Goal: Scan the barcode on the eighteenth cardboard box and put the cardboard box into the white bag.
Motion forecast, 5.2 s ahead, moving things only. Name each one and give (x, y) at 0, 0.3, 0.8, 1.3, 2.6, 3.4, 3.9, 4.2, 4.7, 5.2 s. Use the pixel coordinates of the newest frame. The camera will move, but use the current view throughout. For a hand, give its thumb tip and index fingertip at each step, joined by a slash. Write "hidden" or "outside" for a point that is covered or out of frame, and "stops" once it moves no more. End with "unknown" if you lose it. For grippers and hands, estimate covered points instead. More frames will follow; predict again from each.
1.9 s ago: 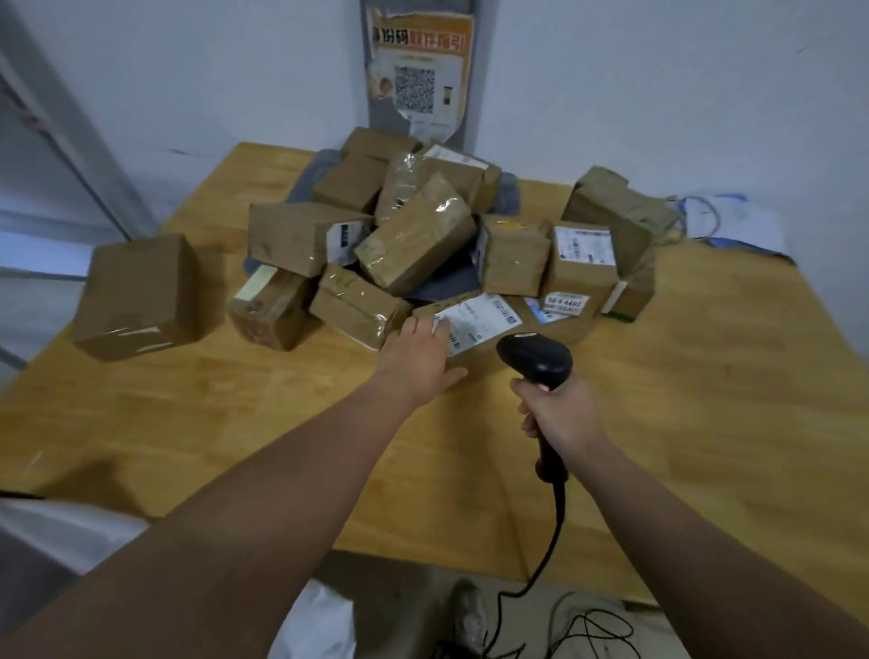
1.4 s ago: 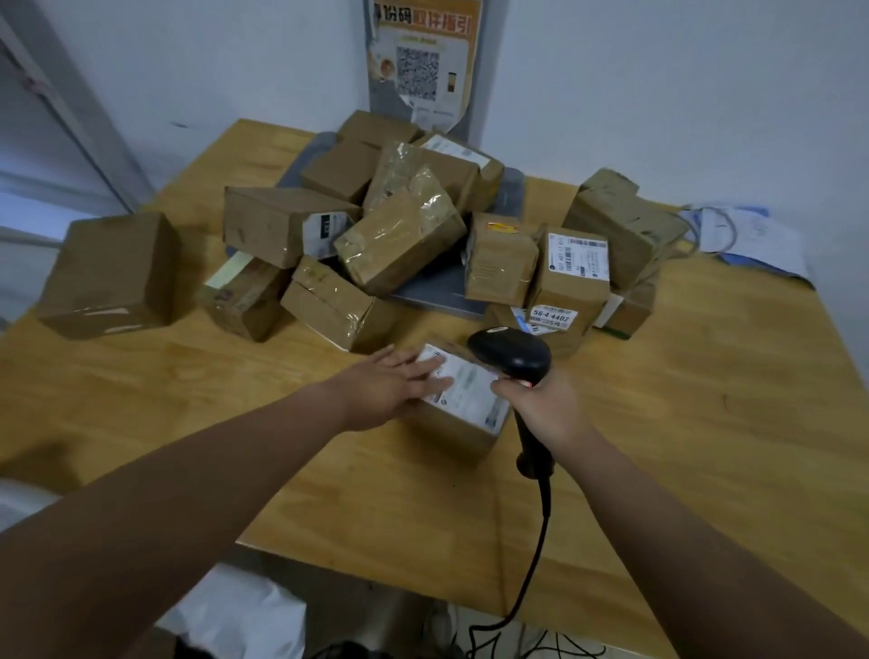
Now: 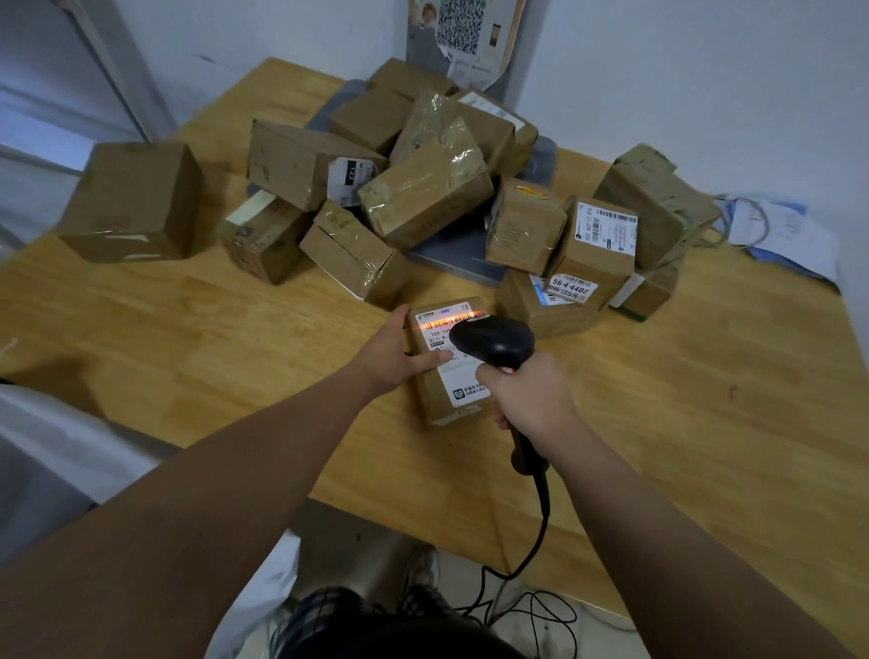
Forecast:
black corded barcode scanner: (502, 356) (500, 356) (512, 360) (529, 355) (531, 337) (535, 338) (539, 340) (534, 358) (517, 350) (239, 456)
small cardboard box with white label: (451, 360) (450, 360) (451, 360) (463, 335) (448, 308) (443, 310) (443, 307) (444, 306) (444, 310) (164, 442)
left hand: (445, 355)/(405, 303) (446, 356)/(405, 303) (446, 355)/(404, 303) (473, 352)/(420, 280) (447, 339)/(400, 240) (438, 341)/(390, 247) (441, 338)/(390, 247) (440, 337)/(389, 245) (449, 340)/(390, 248) (174, 491)/(60, 418)
right hand: (480, 372)/(483, 378) (478, 372)/(480, 377) (487, 374)/(488, 379) (495, 369)/(498, 363) (492, 342)/(506, 372) (498, 353)/(512, 378) (502, 352)/(516, 375) (498, 366)/(511, 389) (482, 360)/(494, 386) (209, 480)/(214, 523)

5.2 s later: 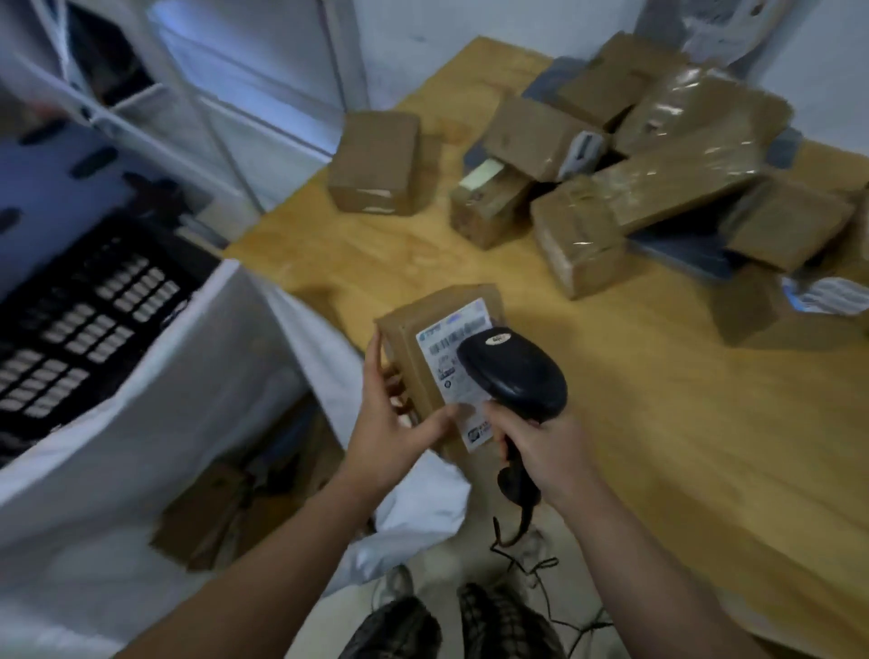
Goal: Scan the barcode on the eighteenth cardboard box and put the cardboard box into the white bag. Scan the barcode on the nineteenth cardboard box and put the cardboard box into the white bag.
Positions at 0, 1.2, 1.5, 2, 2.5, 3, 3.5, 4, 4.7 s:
black corded barcode scanner: (519, 390) (393, 427) (508, 381) (730, 313) (779, 307) (806, 312) (805, 298) (789, 289) (723, 330)
small cardboard box with white label: (441, 364) (271, 429) stops
taped cardboard box with orange-edged label: (577, 238) (577, 238) (577, 238) (578, 231) (575, 258) (655, 249) (688, 265) (661, 294) (609, 304)
left hand: (462, 406)/(379, 326) (318, 422)/(311, 396) (411, 388)/(411, 356) (563, 282)/(613, 235) (614, 294)/(657, 236) (653, 271)/(662, 272) (726, 312)/(702, 308) (665, 297)/(617, 260) (631, 319)/(577, 246)
right hand: (482, 405)/(502, 440) (372, 442)/(377, 455) (480, 393)/(490, 421) (685, 322)/(693, 346) (733, 314)/(740, 340) (754, 294)/(769, 295) (750, 273)/(747, 264) (755, 273)/(737, 278) (683, 332)/(692, 355)

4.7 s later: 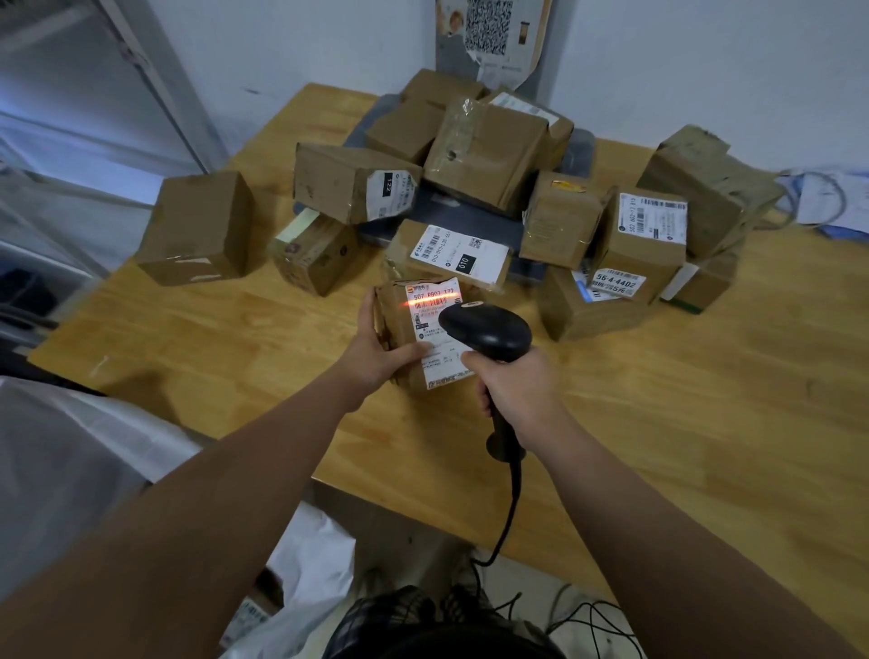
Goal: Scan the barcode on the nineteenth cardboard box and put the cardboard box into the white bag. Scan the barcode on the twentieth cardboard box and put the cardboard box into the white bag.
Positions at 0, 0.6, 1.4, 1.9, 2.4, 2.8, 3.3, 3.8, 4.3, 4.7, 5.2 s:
black corded barcode scanner: (494, 345) (499, 347) (282, 461) (149, 610) (168, 629) (193, 606) (306, 495) (507, 347) (538, 285) (490, 274) (510, 300)
taped cardboard box with orange-edged label: (422, 333) (426, 333) (205, 458) outside outside outside hidden hidden hidden hidden hidden
long taped cardboard box with 010 label: (448, 258) (448, 258) (448, 258) (448, 258) (448, 258) (448, 258) (448, 258) (448, 258) (449, 268) (429, 276) (430, 282)
left hand: (429, 348)/(375, 287) (431, 347)/(375, 284) (221, 490)/(136, 418) outside outside/(170, 658) (153, 653)/(153, 617) (201, 489)/(210, 452) (402, 350)/(393, 315) (434, 251)/(403, 250) (394, 271)/(373, 257) (423, 248)/(403, 225)
right hand: (464, 354)/(472, 375) (470, 362)/(477, 376) (252, 489)/(262, 502) (122, 645)/(130, 652) (146, 657)/outside (168, 634)/(184, 614) (287, 512)/(290, 535) (491, 366)/(502, 362) (515, 303)/(520, 288) (466, 294)/(491, 260) (479, 310)/(489, 299)

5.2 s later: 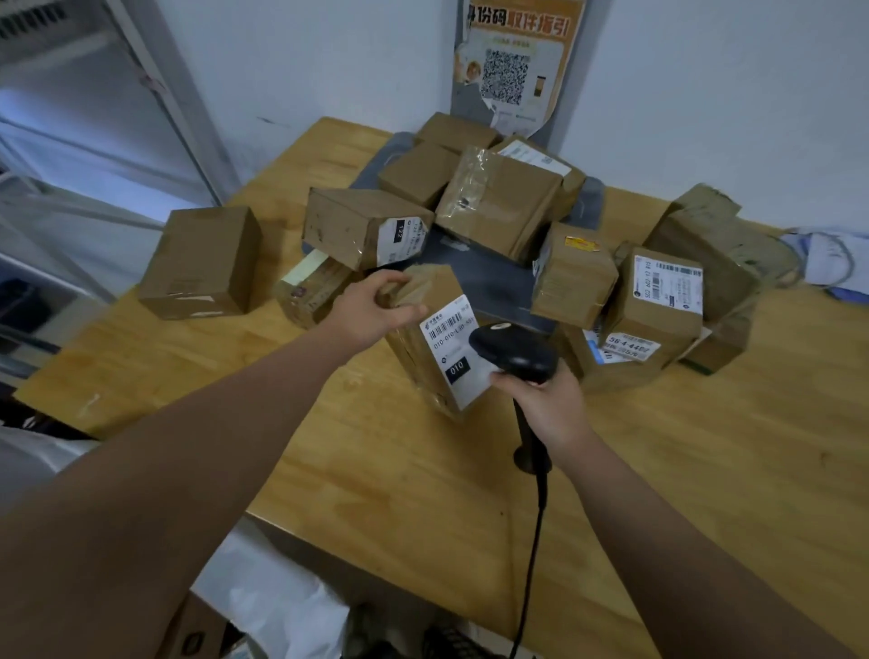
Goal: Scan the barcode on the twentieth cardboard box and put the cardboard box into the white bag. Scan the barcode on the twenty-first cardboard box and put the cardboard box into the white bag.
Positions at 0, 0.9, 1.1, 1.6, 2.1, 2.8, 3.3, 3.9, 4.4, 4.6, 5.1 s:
black corded barcode scanner: (521, 365) (517, 388) (516, 389) (505, 390) (358, 496) (177, 648) (203, 592) (212, 566) (463, 480) (583, 429) (715, 315)
long taped cardboard box with 010 label: (439, 338) (441, 331) (440, 330) (437, 346) (310, 427) (137, 531) (210, 505) hidden hidden hidden hidden
left hand: (434, 307)/(414, 279) (429, 301)/(414, 271) (428, 301)/(413, 271) (433, 317)/(415, 286) (242, 486)/(218, 428) (106, 595)/(26, 589) (135, 556)/(127, 537) (106, 574)/(108, 532) (330, 444)/(338, 395) (452, 395)/(455, 350) (584, 318)/(616, 239)
right hand: (489, 374)/(500, 363) (486, 400)/(497, 403) (487, 401)/(499, 404) (478, 403)/(486, 419) (326, 517)/(337, 535) outside (189, 613)/(188, 624) (191, 592)/(198, 603) (429, 498)/(440, 510) (544, 439)/(545, 452) (681, 329)/(694, 334)

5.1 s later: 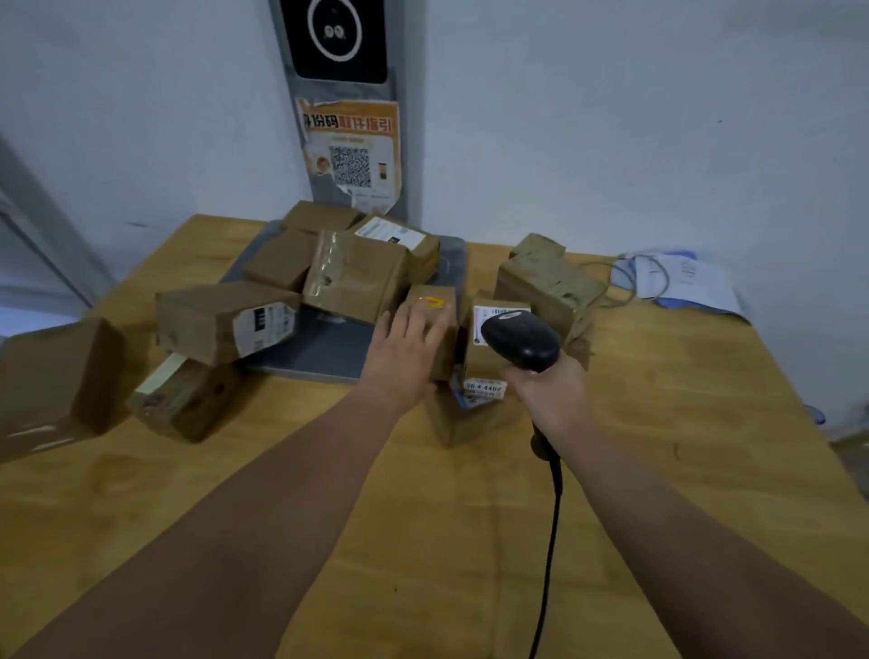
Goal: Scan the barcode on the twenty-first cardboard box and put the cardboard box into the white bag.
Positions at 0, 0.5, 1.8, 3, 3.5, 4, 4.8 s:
black corded barcode scanner: (527, 353) (503, 348) (478, 344) (475, 389) (462, 384) (421, 402) (433, 413)
long cardboard box with yellow sticker: (432, 326) (421, 329) (391, 298) (412, 345) (387, 376) (362, 392) (358, 392)
left hand: (435, 374)/(443, 300) (410, 357)/(421, 313) (320, 348)/(365, 355) (393, 360)/(384, 348) (348, 327)/(327, 296) (332, 350)/(298, 326) (332, 357)/(290, 329)
right hand: (506, 371)/(514, 374) (479, 361)/(489, 361) (431, 336)/(447, 325) (422, 407)/(422, 373) (425, 402)/(428, 403) (391, 420)/(404, 432) (406, 440)/(417, 449)

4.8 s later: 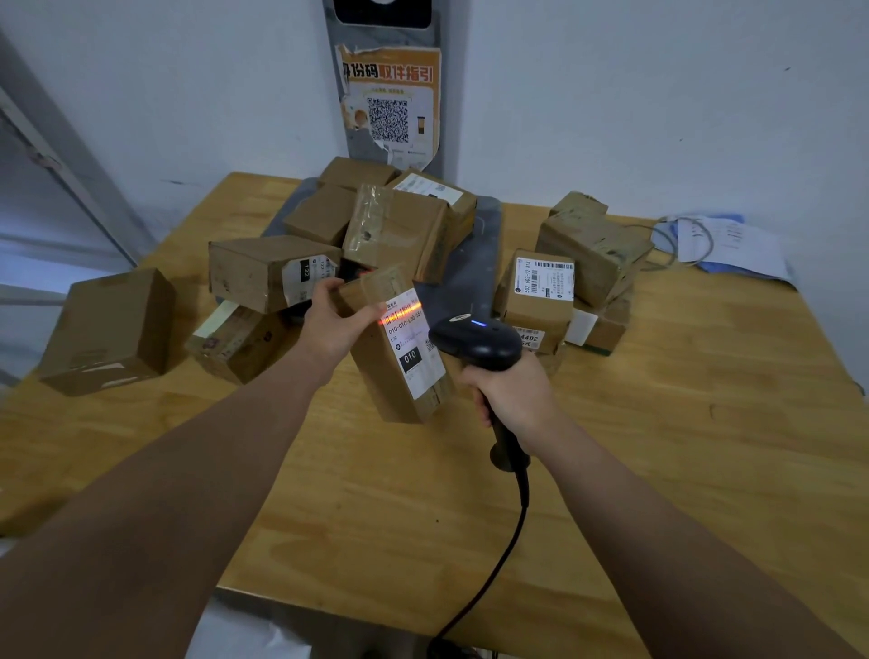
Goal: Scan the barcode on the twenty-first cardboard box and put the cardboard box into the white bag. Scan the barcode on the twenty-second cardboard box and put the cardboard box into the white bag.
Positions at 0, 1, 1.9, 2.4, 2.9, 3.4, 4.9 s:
black corded barcode scanner: (485, 355) (147, 627) outside outside (276, 587) (531, 428) (622, 298)
long cardboard box with yellow sticker: (398, 344) outside outside hidden hidden hidden hidden
left hand: (383, 302)/(341, 276) outside outside outside (170, 568)/(183, 527) (396, 424)/(392, 392) (504, 279)/(468, 252)
right hand: (458, 379)/(470, 387) outside outside outside (251, 606)/(253, 629) (499, 443)/(505, 459) (573, 303)/(571, 286)

